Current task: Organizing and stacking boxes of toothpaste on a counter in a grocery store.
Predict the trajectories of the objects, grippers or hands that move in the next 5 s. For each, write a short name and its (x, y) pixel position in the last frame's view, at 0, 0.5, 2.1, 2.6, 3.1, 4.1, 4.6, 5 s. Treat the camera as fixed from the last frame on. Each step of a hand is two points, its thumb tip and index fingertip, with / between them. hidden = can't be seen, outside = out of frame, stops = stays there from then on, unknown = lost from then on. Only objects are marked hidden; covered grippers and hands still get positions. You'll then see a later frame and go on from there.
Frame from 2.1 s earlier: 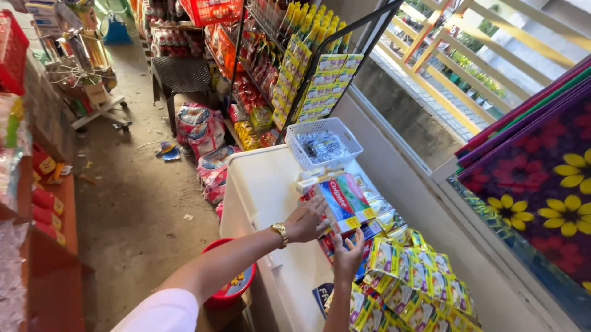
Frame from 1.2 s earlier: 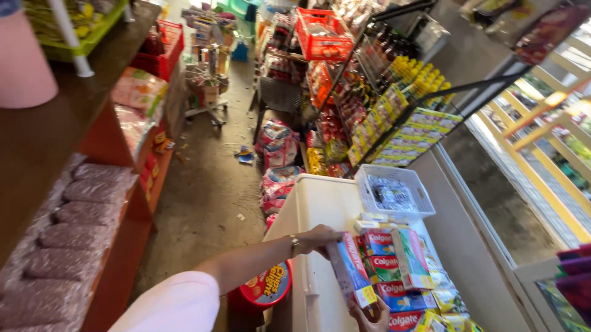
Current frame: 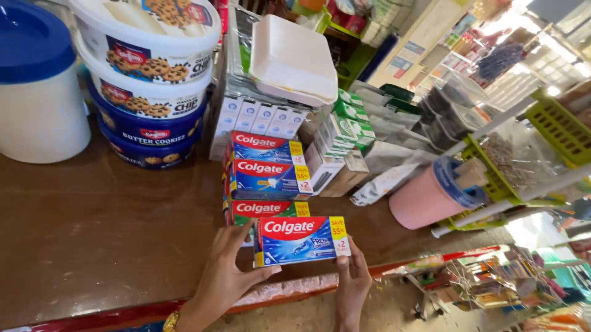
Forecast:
blue Colgate Fresh toothpaste box: (301, 240) (278, 208) (285, 229) (281, 229) (287, 219) (292, 209) (332, 232) (332, 232)
left hand: (277, 270)/(252, 216) (256, 238)/(234, 202) unknown
right hand: (339, 255)/(349, 239) (304, 232)/(320, 213) (336, 231)/(322, 216) (340, 233)/(319, 216) (343, 236)/(320, 219) (294, 253)/(312, 233) (313, 314)/(325, 291) outside

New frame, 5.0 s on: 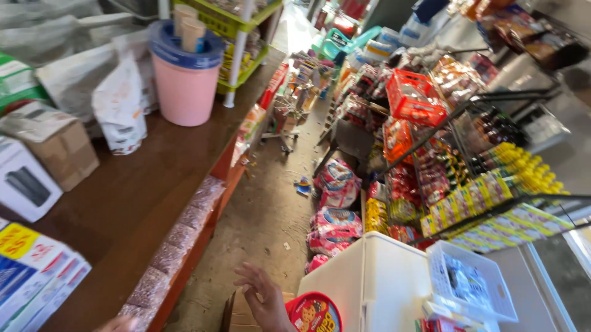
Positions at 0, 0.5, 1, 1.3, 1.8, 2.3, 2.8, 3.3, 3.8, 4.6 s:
green Colgate Fresh toothpaste box: hidden outside outside outside outside outside outside (349, 293) (255, 263) outside
right hand: (247, 289)/(245, 267) (318, 315)/(322, 296) outside outside outside outside outside (384, 316)/(395, 303) (286, 283)/(299, 235) (72, 331)/(24, 269)

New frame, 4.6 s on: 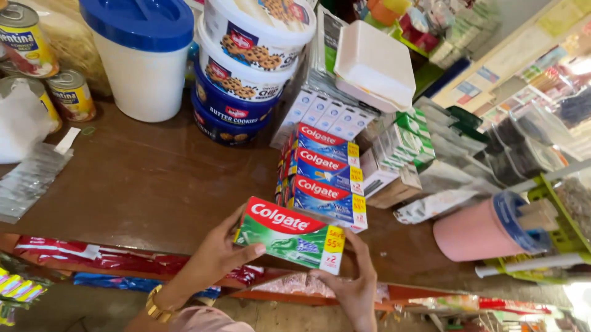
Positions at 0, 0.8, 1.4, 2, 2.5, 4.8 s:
green Colgate Fresh toothpaste box: (290, 235) (336, 139) (339, 137) (344, 138) (345, 141) hidden
left hand: (259, 242)/(253, 202) (318, 150)/(312, 124) (313, 149)/(315, 117) (312, 145)/(309, 136) (310, 148)/(307, 139) outside
right hand: (312, 271)/(347, 229) (358, 163)/(367, 144) (362, 160)/(365, 145) (368, 178)/(379, 165) (371, 179)/(380, 168) outside

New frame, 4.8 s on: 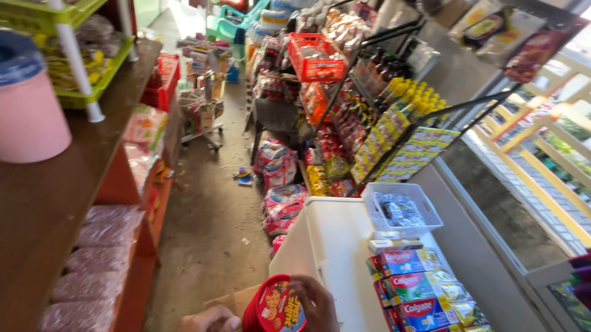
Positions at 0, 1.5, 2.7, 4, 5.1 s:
blue Colgate cavity protection toothpaste box: (427, 314) (440, 289) (408, 288) (299, 240) hidden
left hand: (244, 319)/(240, 316) (394, 286)/(384, 295) (386, 290)/(384, 297) (257, 270)/(240, 238) outside
right hand: (297, 289)/(293, 281) (410, 296)/(416, 295) (409, 274)/(427, 282) (332, 230)/(321, 220) outside

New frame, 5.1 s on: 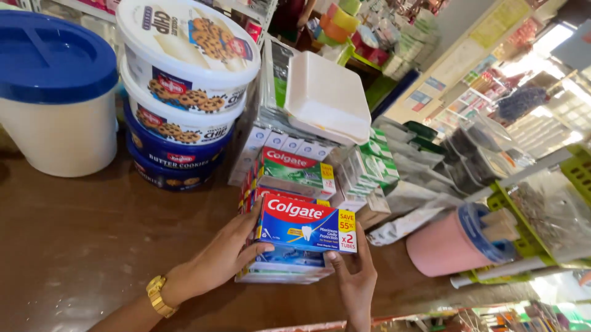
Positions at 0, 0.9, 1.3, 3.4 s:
blue Colgate cavity protection toothpaste box: (307, 224) (296, 204) (295, 209) hidden
left hand: (270, 247)/(258, 195) (252, 214)/(248, 180) (248, 220)/(245, 189) outside
right hand: (330, 251)/(357, 225) (330, 228)/(336, 214) (342, 232)/(331, 221) outside

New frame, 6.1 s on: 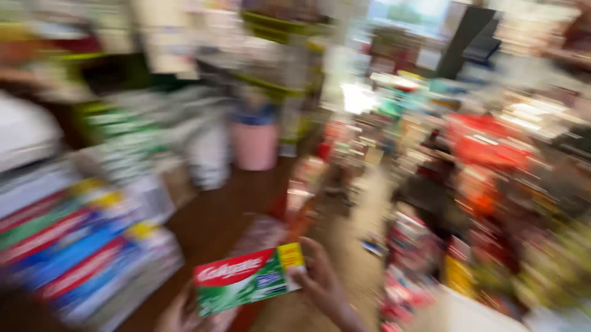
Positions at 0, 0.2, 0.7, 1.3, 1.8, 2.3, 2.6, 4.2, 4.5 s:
green Colgate Fresh toothpaste box: (250, 279) (177, 282) (80, 293) (93, 292) (91, 293) (92, 292) (88, 292) hidden hidden
right hand: (291, 270)/(299, 241) (220, 259)/(221, 243) (133, 242)/(134, 237) (144, 236)/(135, 232) (148, 227)/(129, 230) (151, 229)/(129, 231) (149, 226)/(127, 230) (346, 289)/(338, 283) outside

